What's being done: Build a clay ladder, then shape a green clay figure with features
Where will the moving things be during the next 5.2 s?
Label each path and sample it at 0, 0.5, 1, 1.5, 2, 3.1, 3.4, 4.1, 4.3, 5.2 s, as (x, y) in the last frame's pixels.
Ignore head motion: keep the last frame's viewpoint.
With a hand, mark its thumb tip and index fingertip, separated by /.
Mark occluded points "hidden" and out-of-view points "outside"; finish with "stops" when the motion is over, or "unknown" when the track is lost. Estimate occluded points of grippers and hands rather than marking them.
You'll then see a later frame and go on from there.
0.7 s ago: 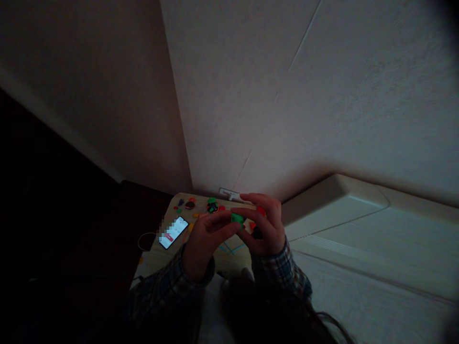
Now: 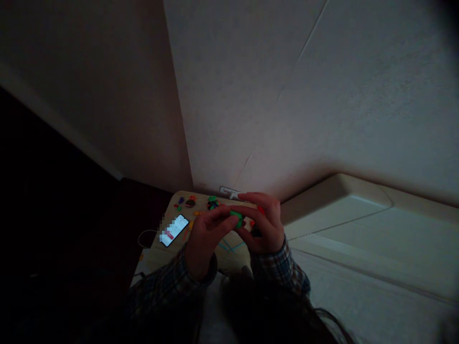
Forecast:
green clay figure head: (237, 219) (238, 216) (234, 222) (234, 224) (234, 228) (239, 221) (239, 223) (234, 239) (235, 240) (234, 227)
left hand: (240, 217)/(243, 213) (240, 220)/(242, 218) (235, 223)/(238, 223) (234, 225)/(237, 225) (235, 227)/(236, 231) (239, 223)/(243, 220) (238, 227)/(241, 223) (231, 235)/(239, 239) (234, 246)/(239, 243) (241, 236)/(239, 227)
right hand: (234, 220)/(232, 210) (233, 223)/(237, 207) (229, 233)/(229, 213) (232, 229)/(230, 218) (232, 233)/(230, 221) (231, 229)/(234, 211) (233, 234)/(229, 211) (230, 258)/(217, 228) (230, 260)/(218, 230) (231, 234)/(224, 214)

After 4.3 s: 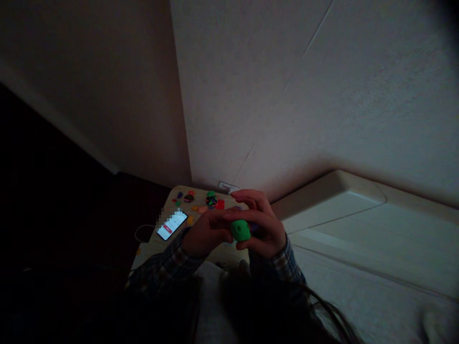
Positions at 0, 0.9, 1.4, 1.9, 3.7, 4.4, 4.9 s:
green clay figure head: (241, 230) (240, 217) (241, 218) (239, 214) (216, 199) (216, 200) (223, 207)
teal plastic sculpting tool: hidden hidden hidden hidden (252, 205) (245, 204) (228, 236)
left hand: (241, 235)/(244, 234) (247, 226)/(244, 218) (246, 228)/(244, 224) (242, 222)/(242, 218) (218, 200)/(220, 200) (219, 200)/(221, 202) (226, 209)/(227, 206)
right hand: (236, 249)/(223, 220) (236, 225)/(230, 204) (237, 224)/(231, 207) (235, 234)/(237, 197) (239, 210)/(235, 205) (235, 210)/(234, 215) unknown

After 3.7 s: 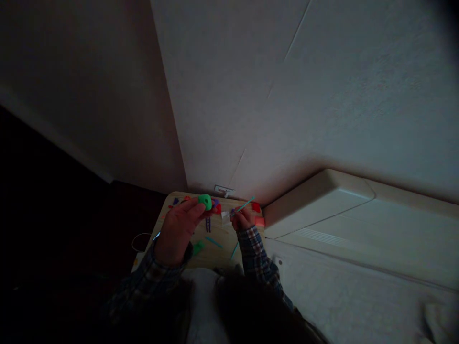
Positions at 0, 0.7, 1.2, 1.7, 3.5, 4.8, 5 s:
green clay figure head: (205, 202) (205, 203) (213, 209) (213, 208) (205, 212) (211, 216) (212, 217)
teal ball-tipped sculpting tool: (235, 250) (235, 250) hidden hidden (251, 233) (267, 243) (288, 230)
teal plastic sculpting tool: (244, 206) (237, 205) (219, 238) stops
left hand: (206, 202)/(209, 202) (208, 203)/(211, 204) (215, 211)/(217, 208) (216, 212)/(217, 207) (210, 219)/(210, 217) (216, 221)/(216, 219) (216, 223)/(216, 219)
right hand: (232, 212)/(229, 208) (229, 212)/(229, 218) unknown

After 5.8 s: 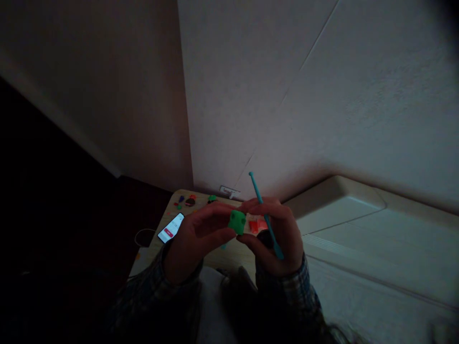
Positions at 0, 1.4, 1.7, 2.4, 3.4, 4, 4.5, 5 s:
green clay figure head: (237, 222) (226, 218) (237, 230) (235, 234) (235, 232) (235, 224) (254, 224) (243, 227)
teal ball-tipped sculpting tool: (266, 216) (299, 241) (273, 221) (283, 218) (313, 221) (269, 235) (278, 218) (269, 220)
left hand: (239, 232)/(238, 219) (225, 221)/(231, 219) (237, 242)/(240, 226) (236, 242)/(243, 236) (236, 244)/(236, 221) (239, 233)/(233, 215) (225, 213)/(216, 215) (234, 220)/(250, 223)
right hand: (238, 235)/(251, 212) (310, 254)/(263, 239) (261, 249)/(246, 230) (274, 229)/(264, 211) (329, 225)/(287, 235) (235, 238)/(233, 210) (246, 228)/(251, 213) (238, 233)/(238, 215)

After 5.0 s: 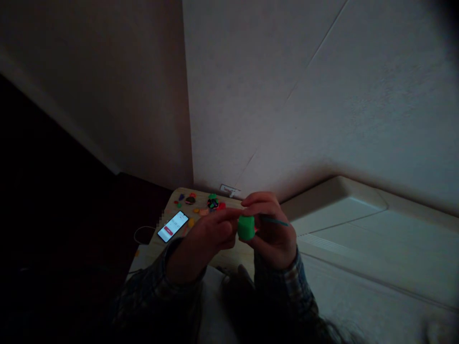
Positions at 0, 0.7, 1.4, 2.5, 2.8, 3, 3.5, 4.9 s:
green clay figure head: (246, 227) (243, 233) (243, 237) (241, 240) (238, 237) (242, 234) (242, 232) (240, 224)
teal ball-tipped sculpting tool: (273, 221) (274, 239) (275, 252) (270, 259) (268, 254) (271, 248) (275, 247) hidden
left hand: (238, 220)/(252, 223) (243, 234)/(250, 236) (242, 236)/(246, 235) (237, 235)/(244, 243) (234, 226)/(246, 243) (238, 237)/(248, 238) (237, 228)/(246, 235) (236, 219)/(239, 227)
right hand: (241, 233)/(241, 216) (236, 239)/(235, 220) (235, 237)/(234, 222) (236, 236)/(233, 226) (237, 238)/(234, 224) (239, 235)/(239, 220) (239, 239)/(240, 220) unknown

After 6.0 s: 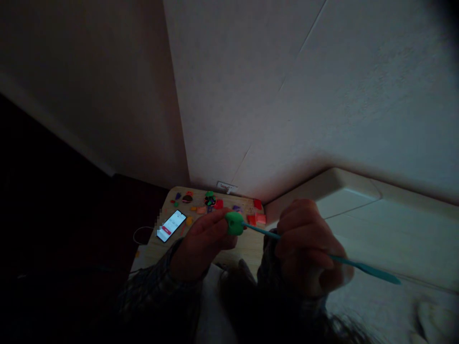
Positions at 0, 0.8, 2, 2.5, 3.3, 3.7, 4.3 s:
green clay figure head: (235, 224) (227, 218) (230, 219) (229, 220) (230, 225) (234, 232) (234, 233)
teal ball-tipped sculpting tool: (320, 252) (322, 241) hidden hidden (315, 233) (312, 235) (316, 248)
left hand: (232, 218)/(235, 230) (221, 213)/(226, 223) (235, 226)/(229, 215) (237, 226)/(225, 221) (232, 227)/(233, 219) (237, 236)/(235, 233) (237, 234)/(242, 234)
right hand: (320, 260)/(280, 262) (337, 246)/(282, 247) unknown

